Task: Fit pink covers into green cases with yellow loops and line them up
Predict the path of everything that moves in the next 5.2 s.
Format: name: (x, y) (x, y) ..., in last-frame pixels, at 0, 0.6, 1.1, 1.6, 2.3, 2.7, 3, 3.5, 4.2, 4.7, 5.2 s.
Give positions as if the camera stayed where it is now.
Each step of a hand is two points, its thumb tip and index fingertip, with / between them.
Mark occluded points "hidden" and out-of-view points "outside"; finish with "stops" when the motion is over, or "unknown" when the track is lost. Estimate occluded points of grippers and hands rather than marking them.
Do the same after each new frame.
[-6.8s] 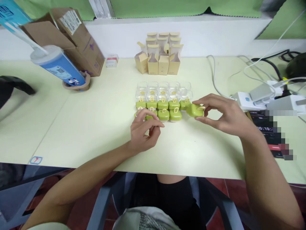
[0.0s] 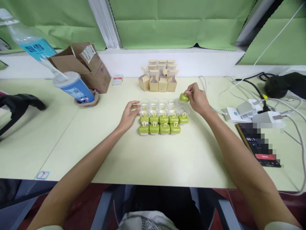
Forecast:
green case with yellow loop: (184, 119) (184, 119) (184, 119) (184, 119) (186, 122) (187, 108) (185, 108) stops
right hand: (183, 90)/(188, 93) (183, 94)/(182, 96) (184, 96)/(181, 97) (179, 100)/(180, 102) (188, 118)/(189, 119) (188, 106)/(190, 107) (189, 106)/(188, 108) (188, 106)/(189, 108) (189, 108)/(187, 110) (182, 113)/(179, 101) (181, 110)/(178, 100)

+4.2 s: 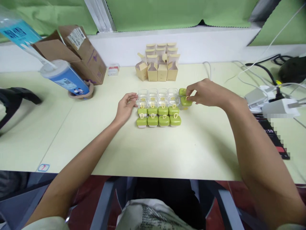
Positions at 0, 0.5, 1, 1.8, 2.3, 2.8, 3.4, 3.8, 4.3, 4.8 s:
green case with yellow loop: (174, 111) (174, 111) (174, 111) (173, 110) (175, 85) (173, 89) (173, 91) stops
right hand: (190, 98)/(188, 100) (183, 103)/(180, 90) (182, 100)/(179, 90) (177, 106)/(176, 109) (177, 81)/(176, 82) (174, 84)/(173, 86) (172, 88)/(172, 89) (173, 91)/(170, 88) (174, 90)/(170, 86) (172, 117)/(174, 116)

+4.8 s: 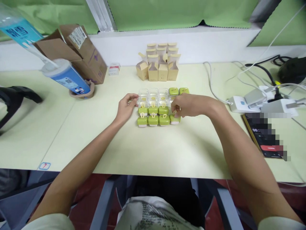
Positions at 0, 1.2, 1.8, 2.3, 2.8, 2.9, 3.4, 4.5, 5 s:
green case with yellow loop: (175, 119) (176, 98) (174, 100) stops
right hand: (172, 116)/(175, 115) (178, 94)/(174, 97) (174, 99)/(175, 101) unknown

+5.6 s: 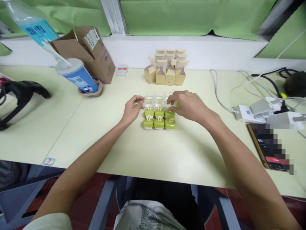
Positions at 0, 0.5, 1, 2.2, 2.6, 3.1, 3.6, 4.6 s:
green case with yellow loop: (170, 114) (170, 112) (172, 92) (170, 96) stops
green case with yellow loop: (170, 124) (170, 124) (170, 124) (170, 124) (171, 120) (171, 102) (171, 105) (171, 105)
right hand: (173, 107)/(170, 105) (173, 107)/(174, 109) (174, 87)/(170, 88) (173, 99)/(170, 102) (177, 114)/(176, 118) (175, 96)/(171, 100) (176, 98)/(171, 102) (174, 110)/(170, 105)

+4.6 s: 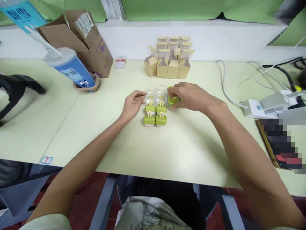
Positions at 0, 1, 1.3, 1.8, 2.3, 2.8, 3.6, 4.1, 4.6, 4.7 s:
green case with yellow loop: (161, 110) (161, 110) (161, 110) (161, 109) (163, 83) (161, 88) stops
green case with yellow loop: (161, 120) (161, 120) (161, 120) (161, 120) (161, 120) (161, 120) (161, 120) (160, 120) (162, 114) (161, 99)
right hand: (176, 106)/(173, 100) (170, 109)/(164, 77) (165, 99)/(159, 93) (167, 103)/(160, 106) (167, 73)/(159, 79) (163, 81)/(157, 87) (163, 89)/(160, 88) (165, 120)/(163, 116) (166, 107)/(165, 111) (166, 93)/(164, 97)

